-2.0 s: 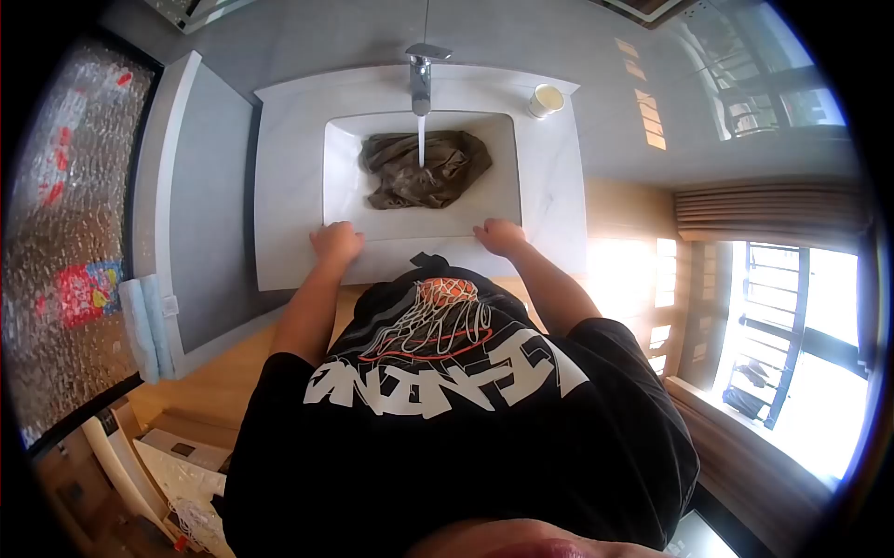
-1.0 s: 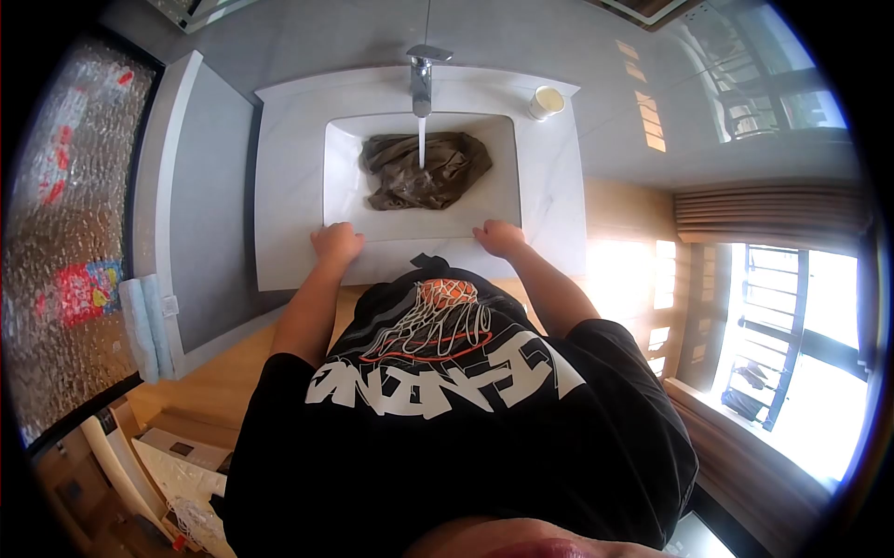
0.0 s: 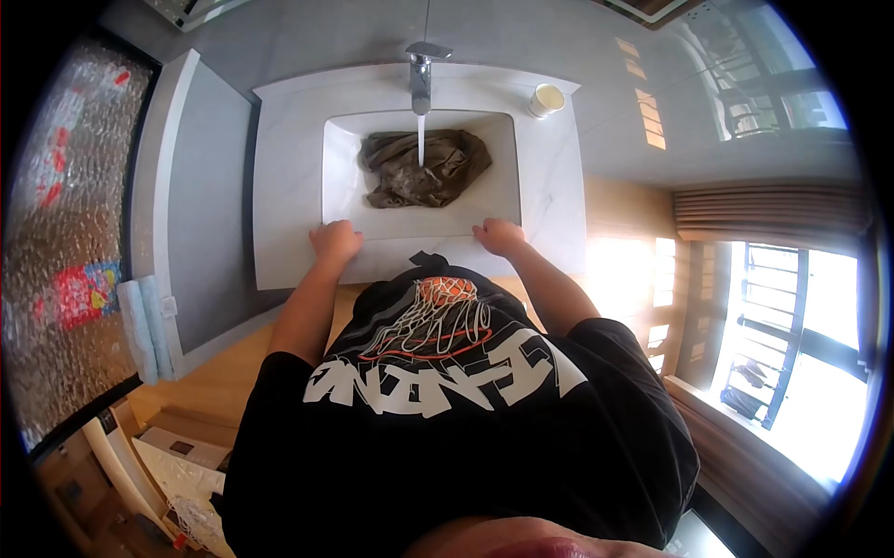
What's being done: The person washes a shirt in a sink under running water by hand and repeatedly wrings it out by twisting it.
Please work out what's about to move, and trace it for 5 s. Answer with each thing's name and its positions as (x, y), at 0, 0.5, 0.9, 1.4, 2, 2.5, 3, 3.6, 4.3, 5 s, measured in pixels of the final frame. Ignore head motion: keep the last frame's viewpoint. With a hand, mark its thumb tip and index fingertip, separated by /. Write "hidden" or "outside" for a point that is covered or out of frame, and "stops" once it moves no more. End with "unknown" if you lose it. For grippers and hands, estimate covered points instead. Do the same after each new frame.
left hand: (356, 235)/(346, 236) (357, 236)/(347, 237) (355, 236)/(347, 236) (361, 232)/(352, 232) (363, 238)/(358, 238) (361, 243)/(359, 240) (361, 245)/(358, 242) (363, 244)/(359, 243) (365, 240)/(359, 240) (408, 209)/(395, 170)
right hand: (475, 230)/(486, 233) (475, 230)/(485, 232) (476, 230)/(485, 233) (475, 227)/(484, 234) (477, 226)/(483, 231) (478, 228)/(484, 235) (477, 228)/(484, 235) (478, 229)/(484, 235) (477, 229)/(484, 235) (447, 204)/(448, 158)

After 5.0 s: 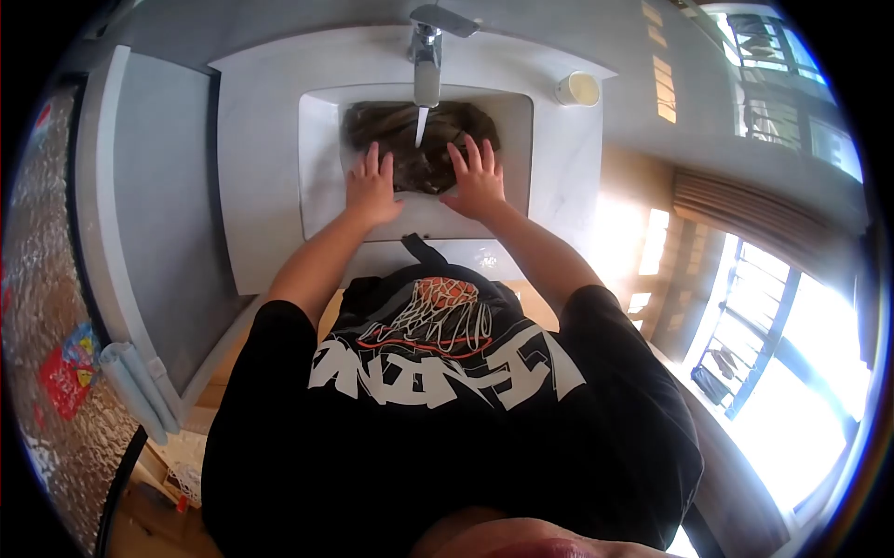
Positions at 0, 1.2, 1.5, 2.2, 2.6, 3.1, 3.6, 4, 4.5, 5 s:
olive-brown shirt: (422, 145) (407, 136) (406, 137) (406, 152) (411, 147) (413, 126) (419, 134) (414, 136) (419, 133) (411, 142)
left hand: (401, 201)/(387, 155) (402, 175)/(406, 129) (407, 185)/(410, 136) (404, 189)/(413, 142) (414, 184)/(411, 132) (404, 163)/(402, 123) (398, 170)/(399, 135) (385, 139)/(375, 119) (383, 143)/(377, 129) (410, 185)/(398, 138)
right hand: (446, 199)/(451, 146) (445, 179)/(443, 144) (434, 183)/(423, 139) (439, 183)/(434, 142) (425, 166)/(423, 139) (441, 148)/(442, 100) (452, 85)/(462, 30) (443, 138)/(452, 118) (465, 146)/(465, 131) (425, 186)/(426, 141)

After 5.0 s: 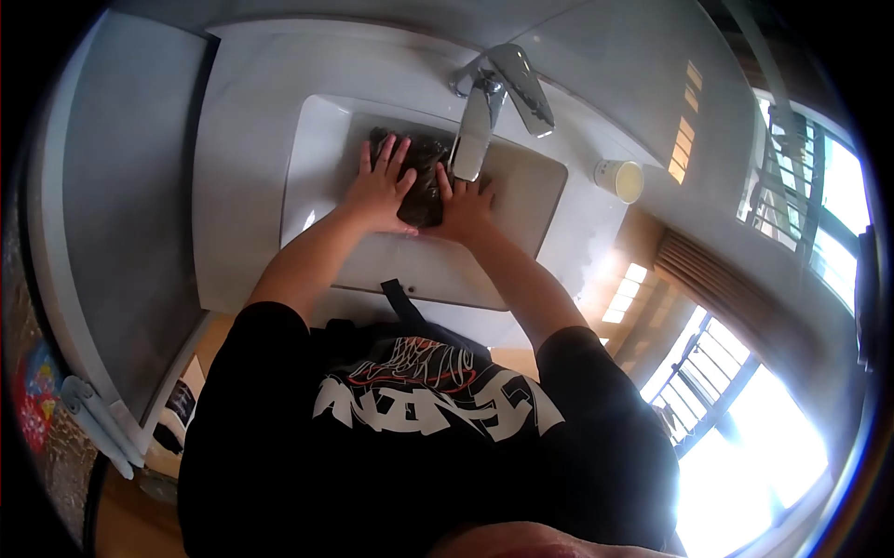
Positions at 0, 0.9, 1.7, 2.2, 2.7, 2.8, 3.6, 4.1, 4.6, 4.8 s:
olive-brown shirt: (423, 177) (425, 192) (425, 194) (419, 186) (429, 193) (428, 205) (425, 174) (425, 187) (423, 182) (432, 197)
left hand: (410, 228)/(410, 170) (405, 231)/(423, 190) (401, 223)/(417, 190) (409, 224)/(420, 168) (404, 225)/(425, 178) (403, 239)/(421, 186) (412, 203)/(419, 152) (428, 236)/(413, 165) (413, 212)/(423, 148) (403, 211)/(420, 164)
right hand: (425, 229)/(439, 176) (435, 226)/(444, 175) (439, 228)/(445, 191) (425, 198)/(431, 165) (443, 223)/(446, 184) (437, 241)/(443, 192) (436, 200)/(436, 161) (441, 210)/(435, 160) (440, 203)/(451, 165) (451, 215)/(464, 186)

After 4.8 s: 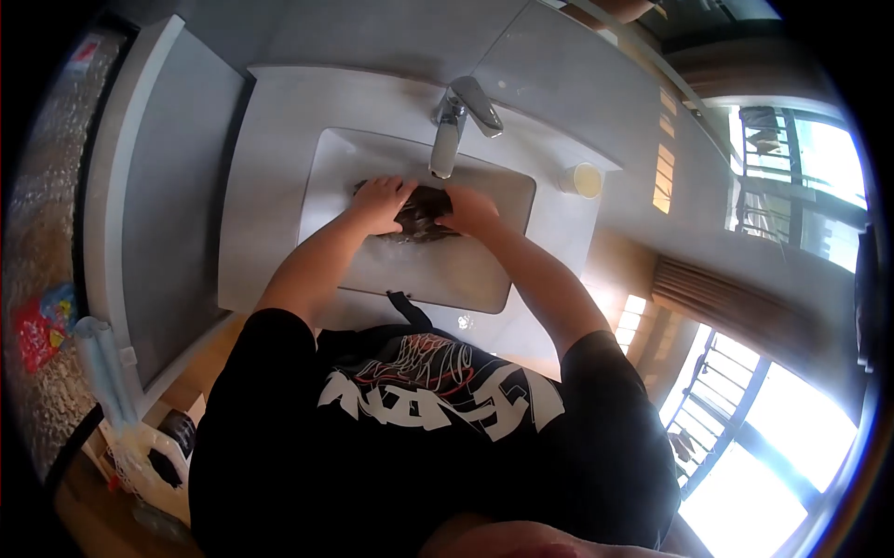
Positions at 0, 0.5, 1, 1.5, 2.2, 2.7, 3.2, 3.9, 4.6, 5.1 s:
olive-brown shirt: (422, 212) (437, 228) (453, 251) (484, 253) (472, 234) (463, 209) (442, 253) (487, 238) (462, 221) (456, 235)
left hand: (398, 225)/(411, 185) (414, 226)/(429, 207) (448, 224)/(401, 149) (450, 205)/(450, 178) (354, 131)/(340, 115) (286, 148)/(304, 111) (432, 183)/(482, 138) (489, 164)/(485, 153) (502, 149)/(507, 119) (451, 280)/(448, 152)
right hand: (438, 225)/(449, 202) (459, 233)/(464, 209) (460, 241)/(487, 179) (513, 240)/(541, 180) (660, 217)/(673, 201) (677, 220)/(690, 176) (436, 236)/(456, 179) unknown

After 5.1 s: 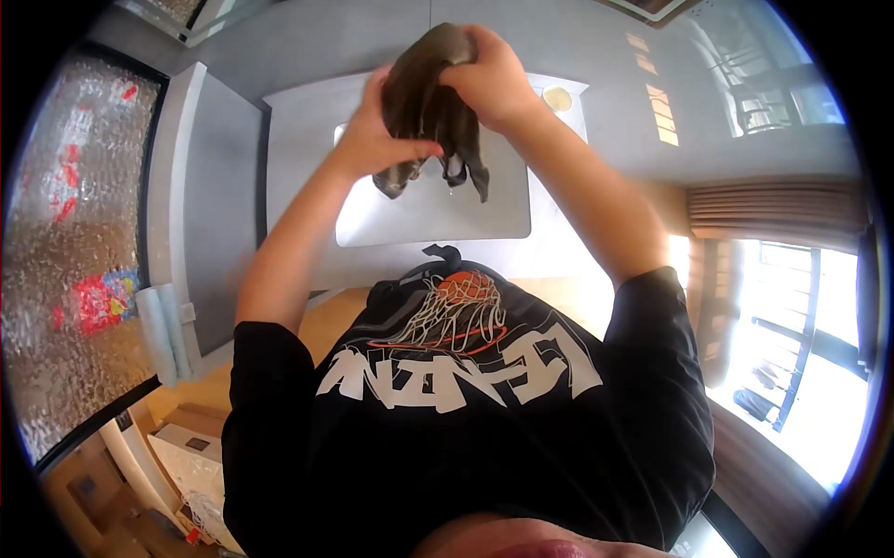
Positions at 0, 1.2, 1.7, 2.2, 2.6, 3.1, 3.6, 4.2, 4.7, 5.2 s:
olive-brown shirt: (426, 106) (430, 151) (420, 170) (430, 168) (414, 161) (406, 148) (408, 158) (389, 103) (392, 102) (392, 144)
left hand: (437, 143)/(401, 61) (419, 149)/(435, 129) (419, 172)/(425, 160) (445, 173)/(444, 163) (407, 173)/(412, 151) (385, 160)/(395, 143) (400, 172)/(411, 161) (378, 119)/(400, 99) (399, 109)/(408, 82) (404, 134)/(390, 128)
right hand: (439, 71)/(442, 37) (464, 198)/(455, 181) (453, 147)/(442, 138) (459, 150)/(451, 132) (463, 129)/(430, 160) (443, 164)/(435, 147) (436, 132)/(430, 125) (452, 77)/(456, 69) (445, 114)/(405, 128) (407, 179)/(425, 153)

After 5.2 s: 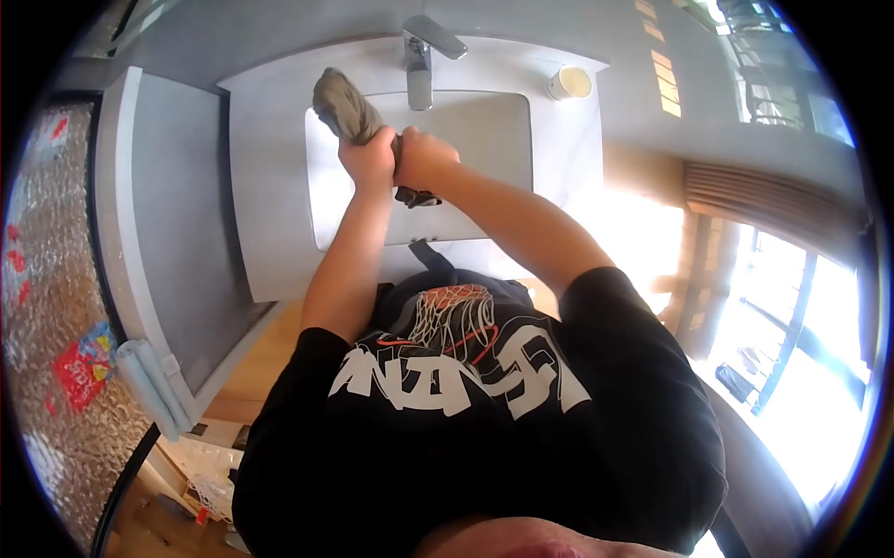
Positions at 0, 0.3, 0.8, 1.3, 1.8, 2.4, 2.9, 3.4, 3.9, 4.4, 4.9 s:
olive-brown shirt: (374, 137) (371, 153) (359, 165) (354, 159) (359, 152) (343, 176) (342, 157) (334, 150) (329, 160) (363, 210) (447, 179)
left hand: (388, 125)/(371, 116) (386, 139)/(363, 133) (317, 164)/(328, 128) (344, 167)/(350, 127) (383, 140)/(370, 136) (341, 169)/(350, 141) (350, 199)/(339, 106) (386, 137)/(359, 125) (389, 141)/(363, 140) (345, 141)/(336, 118) (345, 168)/(395, 103)
right hand: (394, 180)/(414, 145) (396, 189)/(412, 159) (453, 139)/(396, 162) (395, 215)/(380, 195) (383, 193)/(401, 169) (416, 195)/(407, 154) (405, 218)/(380, 212) (381, 179)/(399, 150) (393, 184)/(406, 160) (457, 178)/(368, 239) (520, 272)/(483, 212)

